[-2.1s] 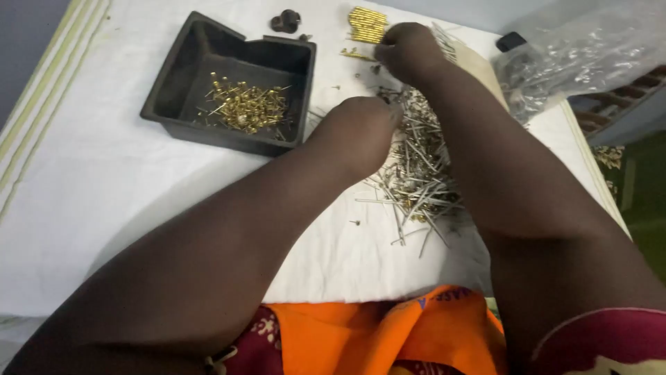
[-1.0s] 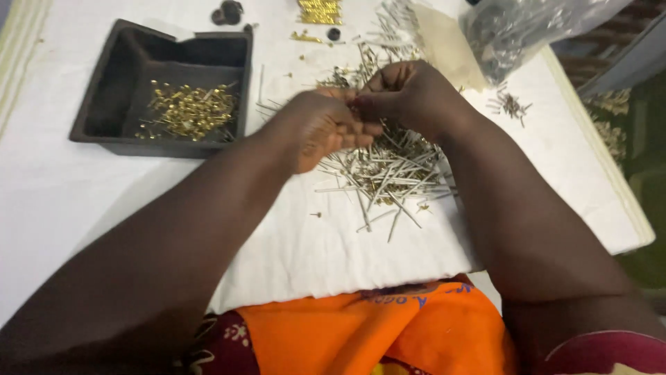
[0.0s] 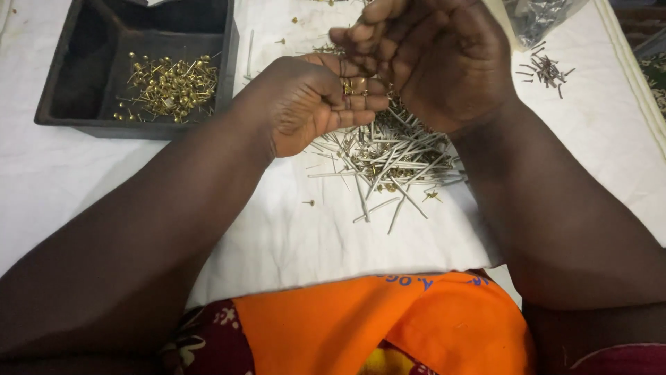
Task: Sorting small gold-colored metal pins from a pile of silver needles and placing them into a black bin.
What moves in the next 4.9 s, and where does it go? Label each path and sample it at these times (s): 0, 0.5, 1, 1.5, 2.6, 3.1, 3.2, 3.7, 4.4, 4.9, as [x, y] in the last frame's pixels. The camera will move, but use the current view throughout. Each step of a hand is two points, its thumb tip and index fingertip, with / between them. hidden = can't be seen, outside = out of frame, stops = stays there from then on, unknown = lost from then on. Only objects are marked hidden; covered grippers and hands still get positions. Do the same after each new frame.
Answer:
small bunch of gold pins: hidden hidden hidden hidden [356, 80] [361, 71] [361, 73] [356, 71] [342, 84] [341, 88]
left hand: [348, 102]/[377, 80] [349, 73]/[372, 54] [297, 56]/[317, 38] [259, 84]/[276, 85] [333, 67]/[348, 62] [279, 109]/[299, 122] [283, 106]/[298, 113] [338, 68]/[335, 63] [348, 95]/[356, 68] [333, 98]/[363, 70]
right hand: outside/[369, 15] [391, 9]/[384, 37] [339, 114]/[332, 100] [355, 93]/[360, 101] [370, 54]/[341, 64] [370, 53]/[354, 45] [371, 54]/[352, 49] [363, 66]/[337, 52] [358, 40]/[343, 29] [349, 82]/[358, 82]

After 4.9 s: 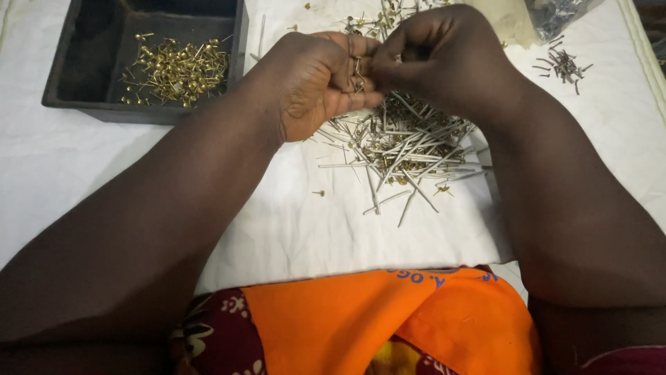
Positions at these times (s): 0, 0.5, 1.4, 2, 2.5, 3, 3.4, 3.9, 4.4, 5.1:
left hand: [349, 85]/[382, 57] [346, 81]/[376, 40] [372, 32]/[384, 60] [364, 38]/[367, 64] unknown
right hand: [366, 69]/[376, 70] [360, 78]/[371, 82] outside outside [584, 61]/[593, 62] [569, 70]/[587, 68] [598, 45]/[600, 49] [598, 45]/[606, 35] [617, 39]/[627, 41] [602, 43]/[636, 42]

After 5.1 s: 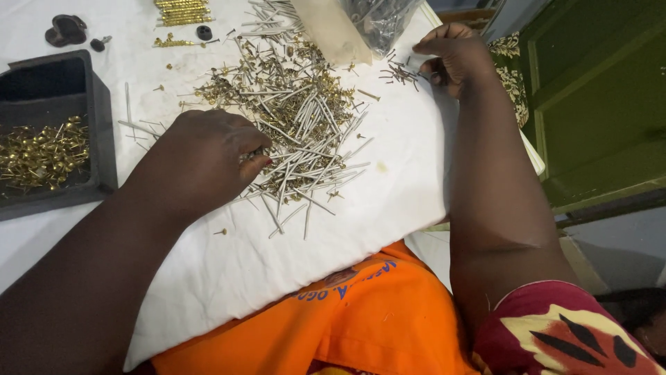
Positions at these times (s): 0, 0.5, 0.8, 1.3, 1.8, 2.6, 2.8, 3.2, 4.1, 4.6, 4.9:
left hand: [266, 163]/[266, 149] [269, 151]/[270, 141] [287, 129]/[286, 109] [278, 129]/[286, 119] [275, 126]/[285, 114] [380, 56]/[385, 56] [388, 49]/[395, 47] [396, 50]/[401, 45] [230, 29]/[207, 28] [123, 70]/[155, 60] [239, 131]/[273, 99]
right hand: [415, 48]/[433, 43] [409, 36]/[415, 37] [336, 89]/[340, 86] [304, 119]/[294, 116] [317, 99]/[298, 90] [417, 47]/[418, 47] [427, 59]/[418, 54] [446, 60]/[451, 55] [392, 75]/[395, 57] [332, 73]/[327, 72] [298, 105]/[288, 108]

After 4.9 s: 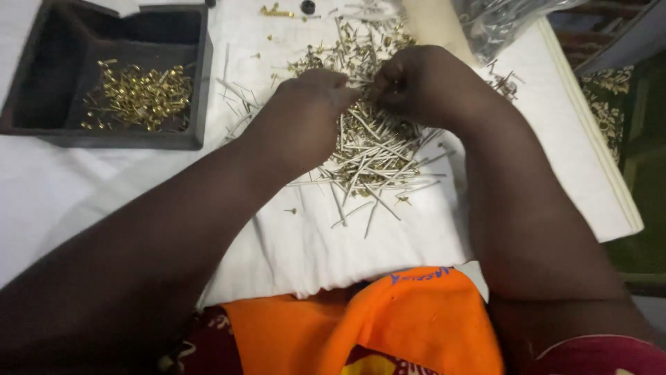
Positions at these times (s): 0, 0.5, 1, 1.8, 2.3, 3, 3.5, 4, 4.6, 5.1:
small bunch of gold pins: hidden hidden hidden [355, 101] [384, 73] [357, 93] [364, 115] [359, 94] hidden hidden
left hand: [317, 119]/[360, 93] [305, 92]/[324, 88] [283, 93]/[320, 60] [327, 71]/[355, 64] [293, 111]/[310, 117] [331, 83]/[358, 70] [343, 103]/[345, 109] [347, 82]/[353, 79] [347, 113]/[341, 111] [342, 108]/[340, 123]
right hand: [383, 104]/[371, 104] [369, 96]/[364, 93] [368, 90]/[360, 80] [364, 59]/[339, 77] [378, 67]/[366, 45] [386, 47]/[342, 68] [388, 48]/[345, 76] [393, 43]/[337, 66] [387, 50]/[335, 81] [384, 48]/[331, 81]

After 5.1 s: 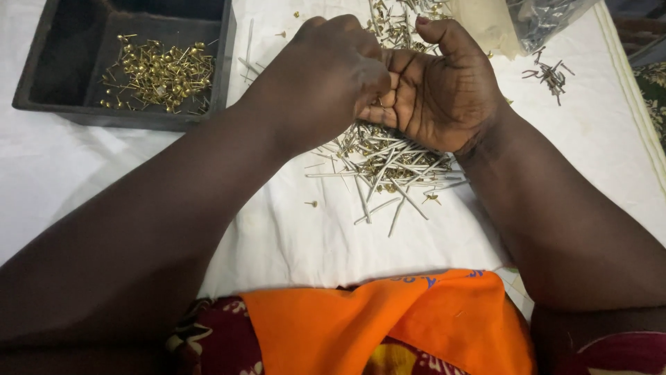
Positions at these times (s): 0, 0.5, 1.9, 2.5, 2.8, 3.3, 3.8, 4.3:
small bunch of gold pins: hidden hidden hidden [387, 64] [394, 56] [289, 27] outside hidden
left hand: [366, 92]/[362, 108] [381, 110]/[369, 114] [394, 93]/[391, 103] [376, 36]/[377, 49] [363, 41]/[353, 49] [419, 142]/[407, 144] [402, 126]/[398, 111] [389, 125]/[392, 113]
right hand: [417, 26]/[356, 62] [416, 26]/[344, 63] [441, 9]/[367, 47] [458, 3]/[372, 38] [468, 0]/[379, 27] outside outside outside

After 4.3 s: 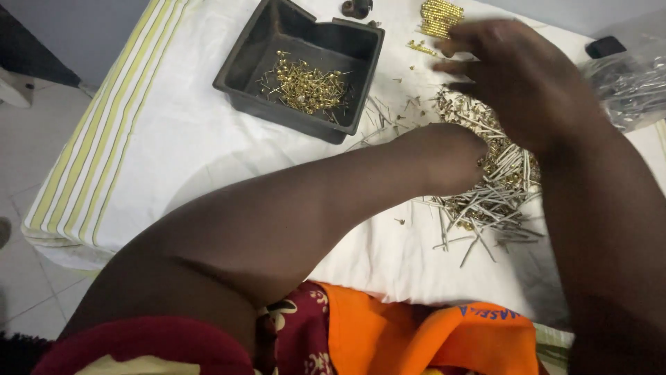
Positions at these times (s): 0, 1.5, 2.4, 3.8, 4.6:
left hand: [477, 171]/[475, 162] [306, 74]/[319, 69] [301, 98]/[298, 74] [343, 35]/[340, 35] [452, 51]/[446, 52]
right hand: [493, 33]/[458, 32] [491, 122]/[494, 122] [489, 121]/[494, 117] [496, 123]/[503, 120] [523, 107]/[528, 105]

